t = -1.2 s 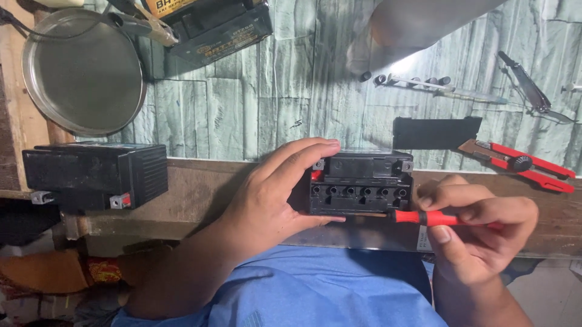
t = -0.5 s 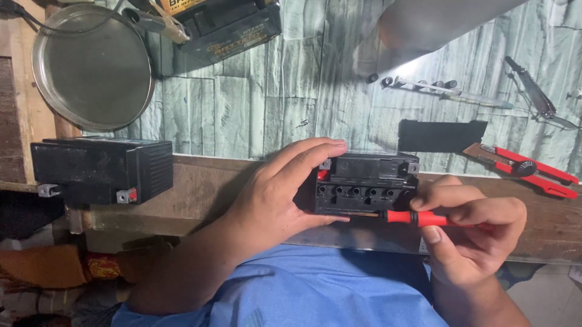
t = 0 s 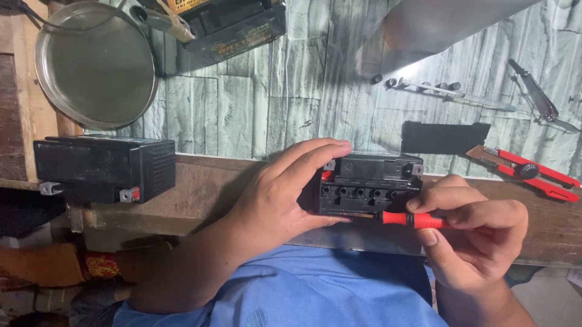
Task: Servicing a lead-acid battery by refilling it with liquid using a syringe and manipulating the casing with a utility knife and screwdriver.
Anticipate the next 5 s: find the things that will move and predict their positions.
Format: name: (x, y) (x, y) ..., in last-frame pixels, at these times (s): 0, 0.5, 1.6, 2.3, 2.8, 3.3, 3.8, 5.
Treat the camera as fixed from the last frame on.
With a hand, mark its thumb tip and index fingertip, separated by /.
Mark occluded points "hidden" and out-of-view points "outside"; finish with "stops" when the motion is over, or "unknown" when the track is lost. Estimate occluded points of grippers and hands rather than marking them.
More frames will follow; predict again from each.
red-handled screwdriver: (416, 221) (429, 167) (354, 130) (352, 134) (356, 137) outside outside outside
left hand: (355, 216)/(347, 150) (349, 224)/(337, 153) (342, 216)/(331, 129) (343, 216)/(332, 131) (343, 214)/(333, 130) (321, 207)/(338, 194) (325, 220)/(333, 209) (317, 203)/(345, 199)
right hand: (429, 229)/(467, 226) (436, 167)/(474, 120) (364, 133)/(368, 73) (360, 142)/(358, 81) (365, 143)/(364, 83) outside outside outside

